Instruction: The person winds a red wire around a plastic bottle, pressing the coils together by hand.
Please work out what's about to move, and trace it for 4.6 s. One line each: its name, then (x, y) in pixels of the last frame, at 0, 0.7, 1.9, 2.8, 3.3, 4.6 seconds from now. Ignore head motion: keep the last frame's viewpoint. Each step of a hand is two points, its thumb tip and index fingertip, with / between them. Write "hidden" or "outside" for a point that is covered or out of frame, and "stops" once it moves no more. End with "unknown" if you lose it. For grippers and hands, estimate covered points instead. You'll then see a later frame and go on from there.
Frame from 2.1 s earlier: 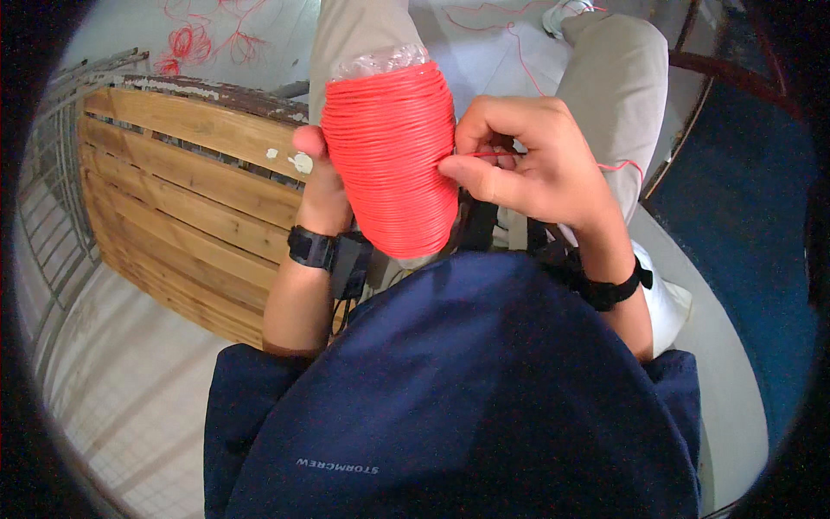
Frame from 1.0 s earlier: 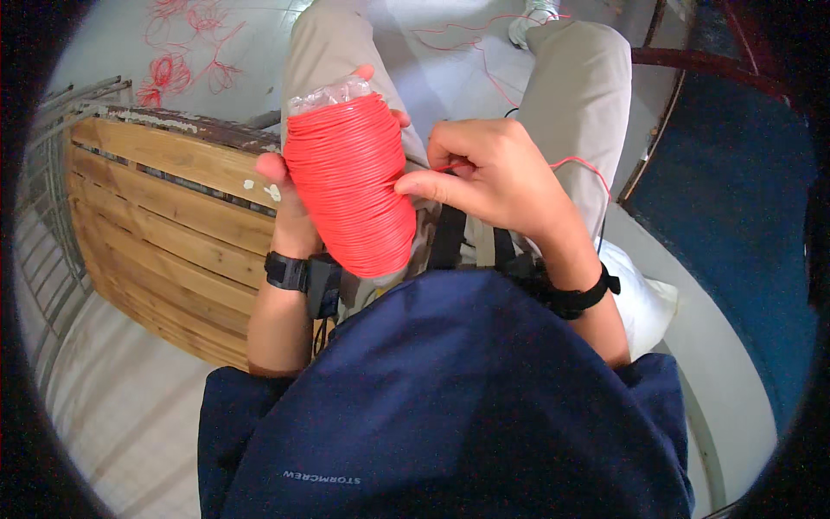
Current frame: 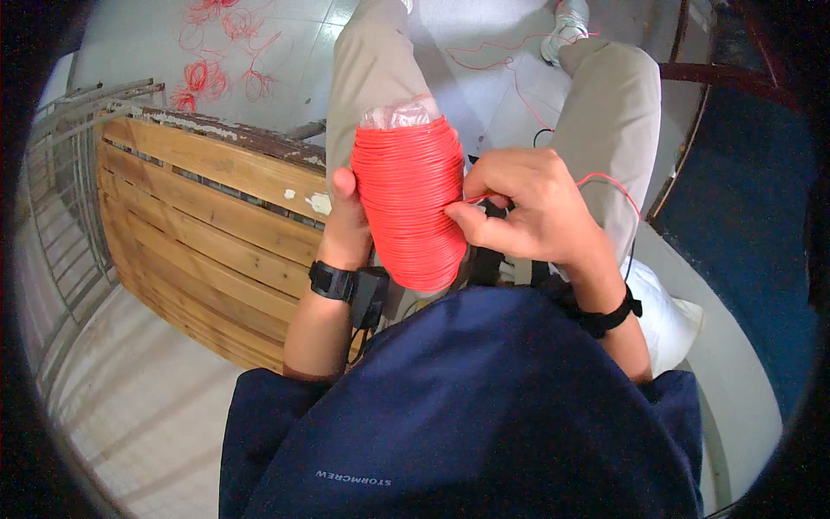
red wire strand: (477, 199) (487, 192) (488, 187) (495, 183) (494, 181) (477, 196)
left hand: (312, 178)/(413, 111) (327, 183)/(419, 99) (294, 168)/(415, 96) (294, 160)/(412, 102) (305, 166)/(414, 96) (356, 205)/(414, 142)
right hand: (454, 212)/(482, 201) (464, 206)/(482, 191) (447, 207)/(483, 192) (456, 204)/(494, 189) (469, 193)/(494, 180) (440, 222)/(489, 198)

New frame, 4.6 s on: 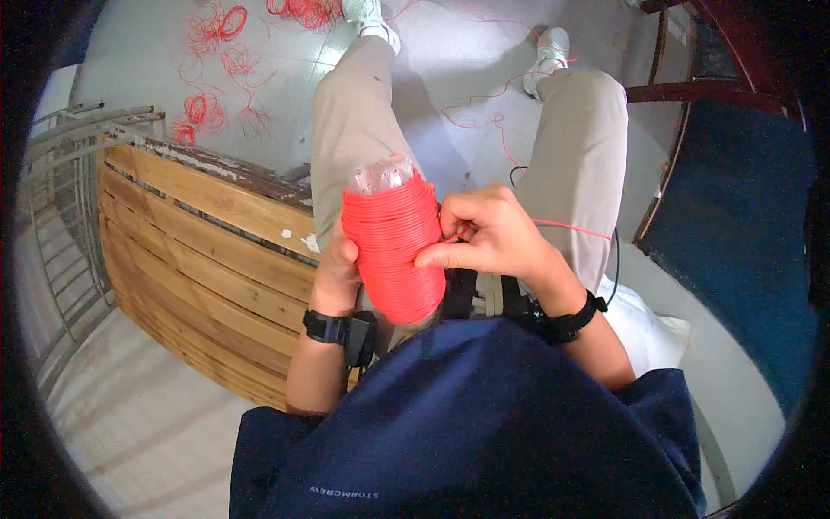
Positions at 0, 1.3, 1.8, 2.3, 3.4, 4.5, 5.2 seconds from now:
plastic bottle wrapped in red wire: (394, 244) (385, 232) (381, 235) (373, 239) (386, 232) (406, 232) (397, 230)
red wire strand: (453, 237) (457, 214) (456, 223) (430, 229) (445, 237) (456, 234) (450, 239)
left hand: (344, 250)/(397, 188) (290, 235)/(398, 163) (289, 224)/(400, 160) (273, 223)/(394, 157) (328, 219)/(385, 173) (413, 250)/(406, 171) (400, 244)/(393, 179)
right hand: (419, 263)/(464, 239) (435, 237)/(452, 221) (426, 244)/(442, 233) (418, 246)/(437, 232) (414, 248)/(436, 236) (437, 241)/(448, 232) (429, 242)/(439, 233)

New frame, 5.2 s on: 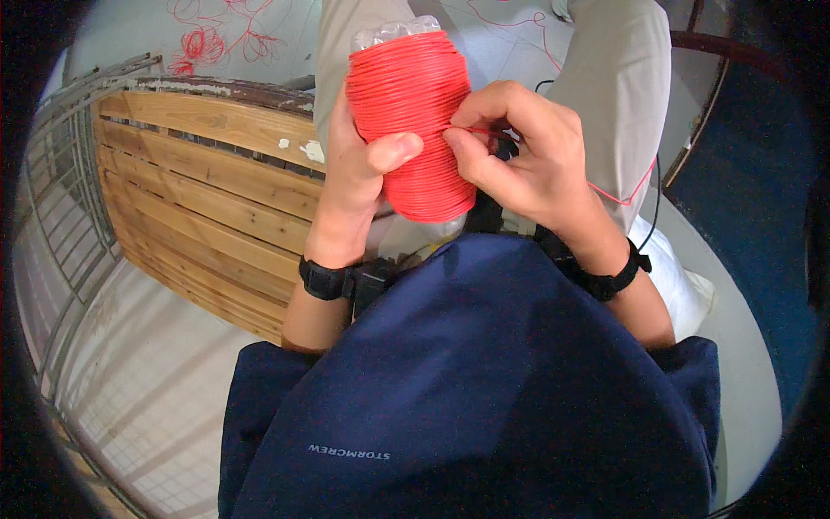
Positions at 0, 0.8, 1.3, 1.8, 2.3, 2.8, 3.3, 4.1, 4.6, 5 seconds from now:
red wire strand: (477, 130) (469, 135) (481, 129) (483, 119) (481, 117) (471, 119) (449, 135) (471, 123) (486, 122) (483, 121)
left hand: (414, 135)/(407, 67) (391, 142)/(415, 73) (387, 147)/(416, 74) (386, 152)/(417, 72) (378, 151)/(415, 72) (375, 141)/(422, 72) (386, 142)/(420, 73) (394, 139)/(423, 75) (380, 145)/(422, 76) (344, 144)/(408, 75)
right hand: (451, 133)/(464, 121) (456, 138)/(470, 126) (446, 143)/(480, 114) (447, 142)/(479, 85) (448, 143)/(470, 76) (460, 132)/(468, 111) (474, 142)/(449, 126) (471, 131)/(478, 117) (478, 127)/(487, 117) (462, 128)/(482, 120)

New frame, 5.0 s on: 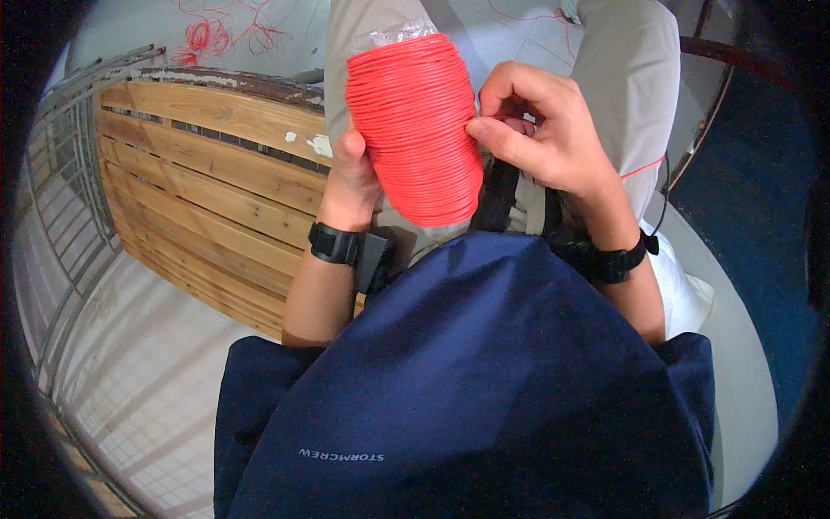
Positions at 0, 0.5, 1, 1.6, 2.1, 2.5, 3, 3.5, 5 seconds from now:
plastic bottle wrapped in red wire: (415, 126) (410, 126) (409, 125) (406, 131) (401, 132) (399, 134) (397, 135) (402, 136) (412, 128)
left hand: (359, 137)/(421, 71) (335, 128)/(424, 70) (327, 124)/(426, 66) (305, 116)/(421, 68) (286, 106)/(398, 60) (282, 113)/(399, 61) (278, 104)/(409, 51) (298, 79)/(394, 54) (366, 131)/(409, 86)
right hand: (477, 125)/(497, 118) (464, 137)/(493, 126) (465, 132)/(486, 120) (471, 137)/(488, 121) (460, 142)/(485, 129) (458, 141)/(487, 128) (461, 142)/(495, 131) (464, 142)/(485, 131) (491, 146)/(525, 126)

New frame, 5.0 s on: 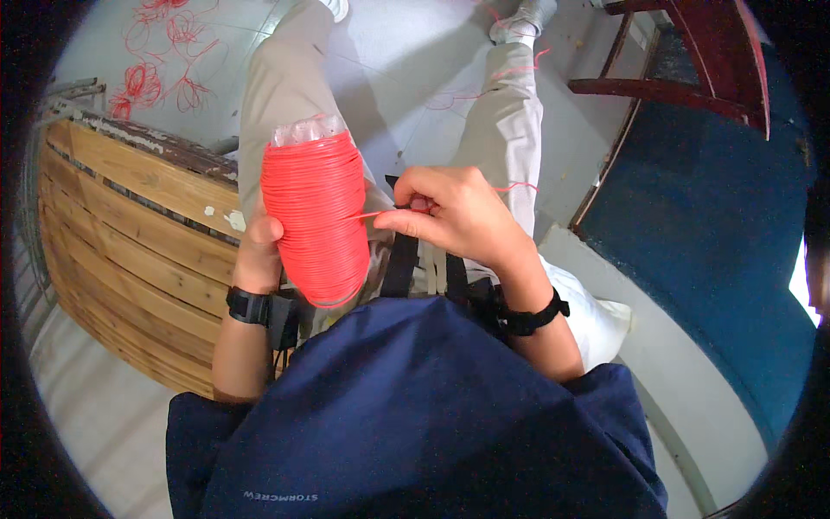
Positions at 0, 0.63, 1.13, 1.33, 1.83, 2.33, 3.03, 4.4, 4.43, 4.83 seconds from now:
red wire strand: (386, 211) (408, 196) (382, 188) (374, 184) (363, 193) (366, 205) (365, 204) (368, 198) stops
left hand: (274, 222)/(314, 168) (280, 213)/(341, 139) (269, 219)/(339, 139) (267, 220)/(338, 136) (214, 213)/(321, 131) (212, 206)/(315, 141) (232, 203)/(319, 146) (209, 209)/(306, 133) (208, 209)/(305, 135) (221, 191)/(331, 135)
right hand: (383, 229)/(415, 206) (416, 206)/(450, 190) (390, 190)/(422, 187) (376, 187)/(409, 188) (361, 200)/(393, 195) (362, 211)/(390, 198) (364, 217)/(374, 199) (354, 213)/(364, 202) (356, 212)/(365, 202) (357, 202)/(371, 186)

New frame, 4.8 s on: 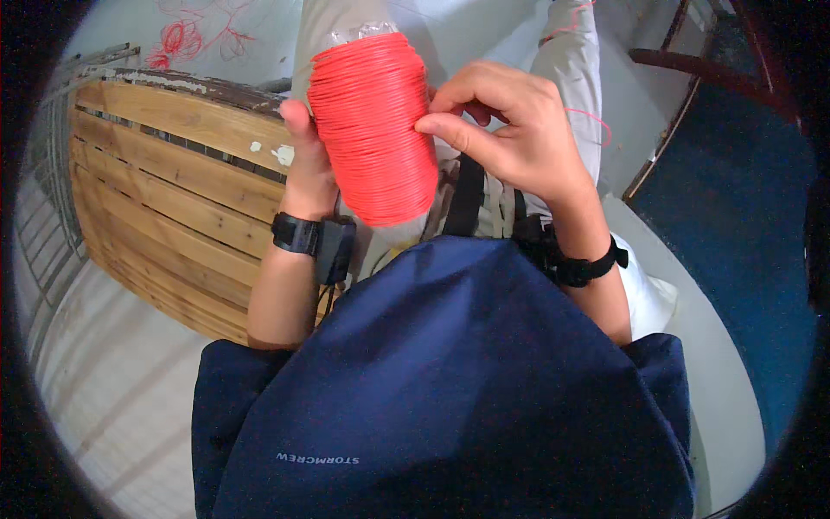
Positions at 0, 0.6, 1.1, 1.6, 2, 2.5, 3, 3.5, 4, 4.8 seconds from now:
plastic bottle wrapped in red wire: (373, 125) (369, 130) (365, 128) (358, 130) (353, 137) (357, 135) (352, 135) (349, 139) (351, 141) (361, 132)
red wire strand: (438, 114) (431, 116) (428, 122) (416, 118) (411, 122) (411, 124) (417, 120) (429, 123) (435, 127) (426, 119)
left hand: (270, 107)/(394, 62) (278, 106)/(383, 60) (274, 107)/(393, 64) (245, 124)/(371, 54) (234, 121)/(369, 51) (241, 90)/(382, 43) (250, 85)/(378, 44) (272, 88)/(377, 59) (264, 90)/(382, 61) (253, 83)/(371, 54)
right hand: (426, 123)/(441, 108) (422, 127)/(434, 112) (408, 131)/(429, 119) (398, 130)/(429, 125) (412, 131)/(431, 122) (405, 133)/(427, 126) (410, 129)/(444, 121) (396, 145)/(431, 126) (408, 143)/(442, 127) (409, 132)/(441, 114)

